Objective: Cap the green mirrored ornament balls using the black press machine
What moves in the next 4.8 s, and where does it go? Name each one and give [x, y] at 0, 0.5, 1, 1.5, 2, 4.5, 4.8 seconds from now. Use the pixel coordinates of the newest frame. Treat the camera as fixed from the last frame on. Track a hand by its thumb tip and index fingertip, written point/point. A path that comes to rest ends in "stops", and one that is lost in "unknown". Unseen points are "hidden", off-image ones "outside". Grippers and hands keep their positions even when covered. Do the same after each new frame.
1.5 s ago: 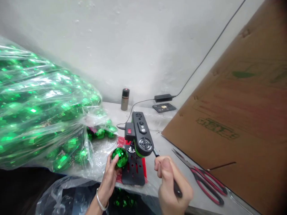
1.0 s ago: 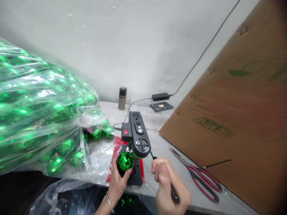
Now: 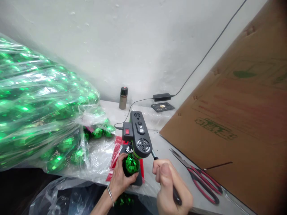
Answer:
green mirrored ornament ball: [109, 131] [109, 131] [109, 131] [109, 131] [109, 131] [110, 131] [109, 139]
black-handled press lever: [170, 182] [168, 187] [164, 188] [163, 188] [163, 189] [163, 183] [163, 184]
left hand: [134, 172]/[126, 155] [134, 175]/[128, 154] [134, 174]/[128, 154] [134, 175]/[128, 154] [134, 175]/[128, 154] [115, 132]/[111, 125] [113, 136]/[113, 137]
right hand: [160, 166]/[154, 179] [160, 168]/[152, 184] [159, 174]/[151, 188] [159, 176]/[150, 187] [158, 177]/[149, 188] [160, 168]/[152, 185] [159, 170]/[152, 183]

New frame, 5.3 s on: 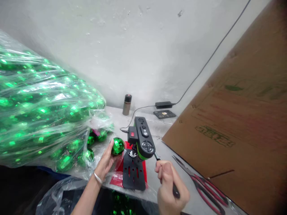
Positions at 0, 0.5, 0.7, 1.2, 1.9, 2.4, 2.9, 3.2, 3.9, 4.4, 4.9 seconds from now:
green mirrored ornament ball: [117, 146] [129, 163] [132, 166] [134, 170] [134, 167] [134, 165] [137, 165] stops
black-handled press lever: [170, 179] [171, 178] [171, 179] [171, 181] [171, 181] [170, 181] [170, 182] [167, 186] [167, 187] stops
left hand: [117, 139]/[119, 142] [132, 168]/[122, 155] [135, 175]/[125, 157] [134, 183]/[127, 162] unknown
right hand: [164, 164]/[158, 181] [164, 162]/[158, 179] [165, 163]/[159, 179] [165, 165]/[158, 179] [163, 166]/[157, 179] [163, 167]/[157, 179] [164, 168]/[157, 180] [163, 173]/[154, 187] [163, 176]/[155, 190] stops

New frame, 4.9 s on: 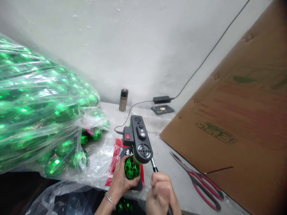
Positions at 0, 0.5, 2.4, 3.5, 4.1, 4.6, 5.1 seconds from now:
green mirrored ornament ball: [97, 134] [97, 134] [101, 137] [132, 167] [133, 169] stops
black-handled press lever: [164, 196] [164, 196] [164, 189] [170, 189] [169, 191] [166, 193] [166, 193]
left hand: [135, 176]/[128, 156] [135, 176]/[129, 157] [107, 135]/[100, 131] [132, 171]/[126, 154] [135, 172]/[130, 156] stops
right hand: [163, 182]/[151, 196] [163, 182]/[151, 197] [161, 176]/[152, 189] [162, 171]/[155, 188] [161, 174]/[153, 188] [162, 178]/[153, 197] [163, 178]/[153, 197]

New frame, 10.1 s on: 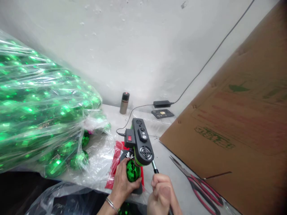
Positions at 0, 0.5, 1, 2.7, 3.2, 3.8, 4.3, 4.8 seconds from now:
black-handled press lever: [165, 197] [165, 197] [154, 195] hidden [167, 191] [167, 191] [167, 191] [166, 185]
left hand: [135, 176]/[129, 159] [135, 176]/[129, 158] [136, 175]/[129, 159] [102, 134]/[102, 130] [110, 134]/[113, 130] [130, 128]/[128, 130] [120, 130]/[122, 128] [128, 165]/[130, 163]
right hand: [163, 182]/[151, 197] [164, 182]/[152, 198] [154, 190]/[143, 196] unknown

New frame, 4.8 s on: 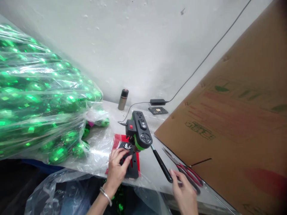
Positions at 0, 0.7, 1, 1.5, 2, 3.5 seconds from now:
left hand: [127, 154]/[128, 152] [126, 155]/[131, 153] [131, 153]/[135, 153] [130, 153]/[134, 152] [129, 152]/[134, 153] [122, 138]/[125, 128]

